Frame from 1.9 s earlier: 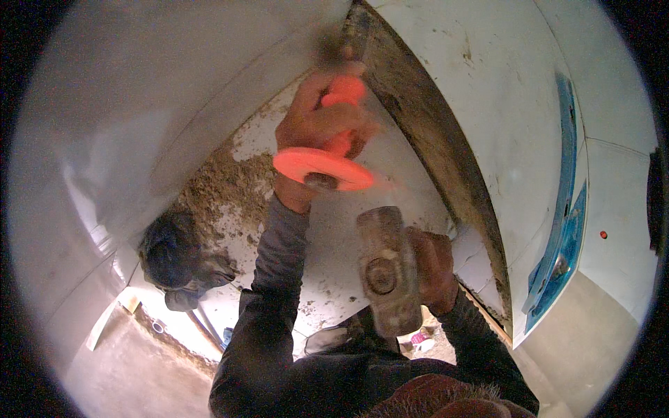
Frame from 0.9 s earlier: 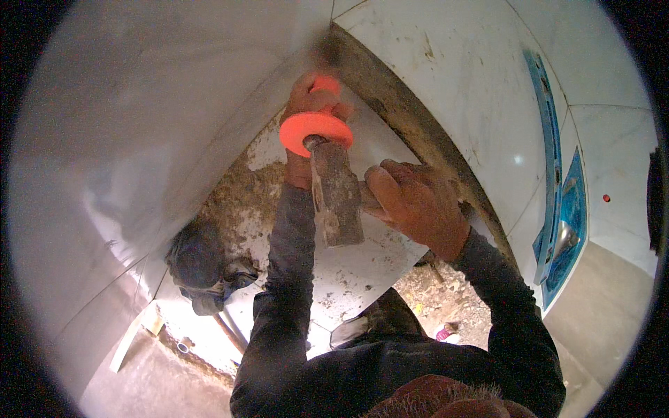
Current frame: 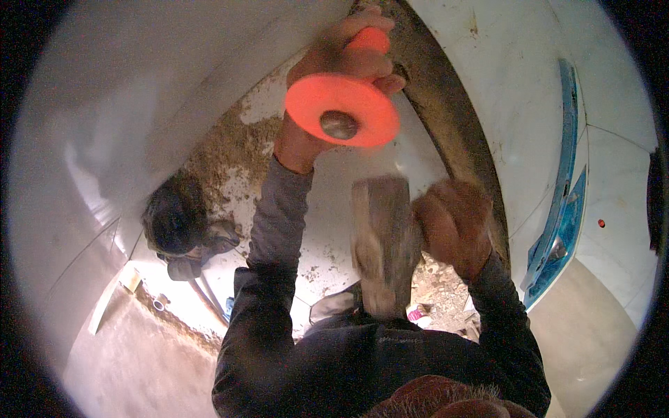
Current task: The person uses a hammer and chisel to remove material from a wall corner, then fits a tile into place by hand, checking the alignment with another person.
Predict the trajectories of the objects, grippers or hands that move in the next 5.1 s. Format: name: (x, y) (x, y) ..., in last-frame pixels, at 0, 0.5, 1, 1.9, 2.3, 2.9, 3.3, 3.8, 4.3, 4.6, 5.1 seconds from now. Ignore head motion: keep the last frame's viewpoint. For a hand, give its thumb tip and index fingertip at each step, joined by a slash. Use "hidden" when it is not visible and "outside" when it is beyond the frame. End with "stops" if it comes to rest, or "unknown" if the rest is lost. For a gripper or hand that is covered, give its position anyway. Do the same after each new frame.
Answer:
chisel with orange hand guard: (345, 100) (344, 103) (342, 147) (340, 120) (349, 99) (286, 68) (293, 67) (302, 46) outside (281, 43) (294, 42)
club hammer with wooden handle: (383, 247) (392, 204) (428, 249) (323, 235) (376, 192) (497, 217) (447, 209) (227, 272) (228, 116) hidden hidden
left hand: (391, 93)/(385, 74) (385, 110)/(375, 79) (374, 106)/(360, 58) (383, 101)/(370, 85) (380, 84)/(367, 58) (327, 54)/(308, 37) (336, 53)/(318, 36) (342, 34)/(320, 20) (384, 27)/(364, 8) (351, 20)/(334, 9) (352, 26)/(332, 20)
right hand: (405, 223)/(415, 207) (408, 203)/(415, 184) (414, 248)/(434, 224) (361, 256)/(386, 238) (400, 213)/(417, 195) (482, 249)/(494, 217) (462, 231)/(482, 184) (353, 236)/(338, 214) (399, 156)/(385, 90) unknown

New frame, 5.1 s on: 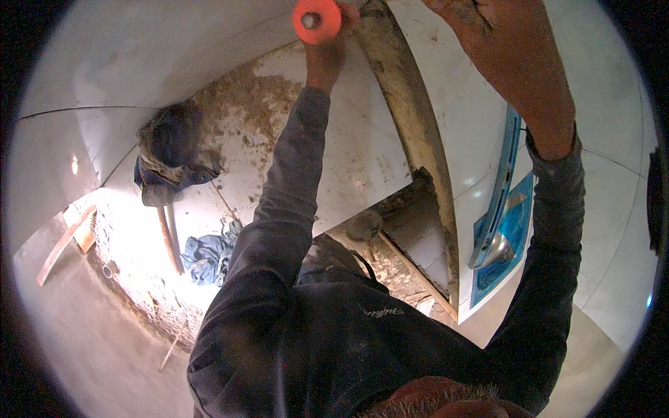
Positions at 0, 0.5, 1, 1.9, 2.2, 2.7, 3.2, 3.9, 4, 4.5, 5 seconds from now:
chisel with orange hand guard: (320, 20) (328, 24) (337, 18) (314, 31) (342, 23) (300, 51) (340, 50) (338, 58) (341, 58) (350, 43) (335, 70)
club hammer with wooden handle: hidden hidden hidden (295, 26) (351, 3) outside (292, 118) (288, 138) (278, 200) (333, 70) (375, 133)
left hand: (358, 19)/(347, 13) (362, 11)/(358, 8) (364, 2)/outside (340, 33)/(341, 26) (345, 31)/(345, 19) (327, 47)/(322, 40) (360, 59)/(355, 44) (364, 75)/(356, 55) (364, 93)/(356, 71) (354, 70)/(347, 49) (342, 66)/(334, 47)
right hand: outside outside outside (356, 25)/outside outside (423, 3)/(451, 3) (360, 103)/(351, 56) (365, 140)/(351, 115) (359, 159)/(340, 136) (375, 109)/(377, 83) (398, 155)/(409, 131)

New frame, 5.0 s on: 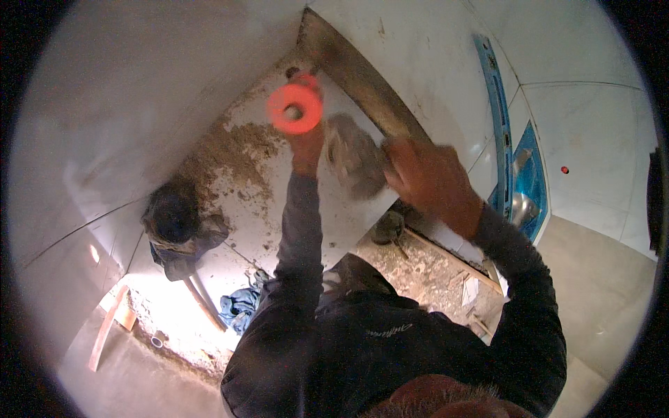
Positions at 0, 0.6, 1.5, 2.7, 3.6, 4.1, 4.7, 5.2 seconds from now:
chisel with orange hand guard: (296, 106) (292, 203) (268, 198) (268, 207) (257, 204) (261, 195) (263, 197) (267, 195)
club hammer with wooden handle: (355, 157) (283, 212) (270, 225) (272, 234) (260, 233) (264, 222) stops
left hand: (301, 100)/(287, 83) (306, 233)/(287, 212) (286, 218)/(264, 208) (294, 230)/(280, 218) (282, 231)/(262, 218) (276, 220)/(261, 208) (288, 225)/(265, 210) (290, 222)/(274, 209)
right hand: (386, 171)/(388, 143) (307, 231)/(305, 206) (301, 60)/(307, 48) (335, 140)/(346, 122) (335, 209)/(331, 191) (324, 120)/(322, 103) (301, 40)/(303, 33) (306, 36)/(301, 37)

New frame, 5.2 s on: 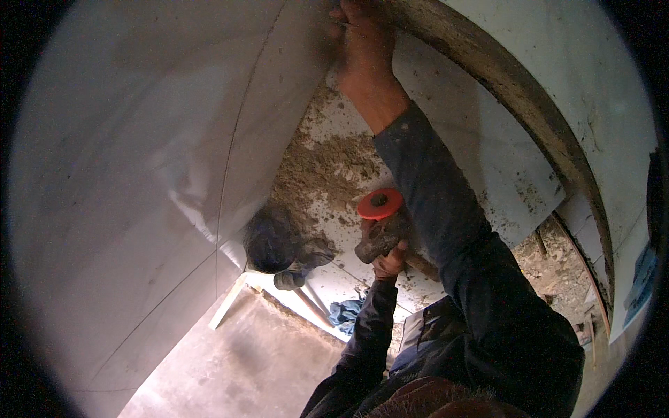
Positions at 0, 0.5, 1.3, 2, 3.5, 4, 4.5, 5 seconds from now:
right hand: outside/(348, 1) outside (324, 18)/(335, 3) (350, 5)/outside (338, 12)/outside (348, 2)/outside outside/(343, 3) (364, 29)/outside

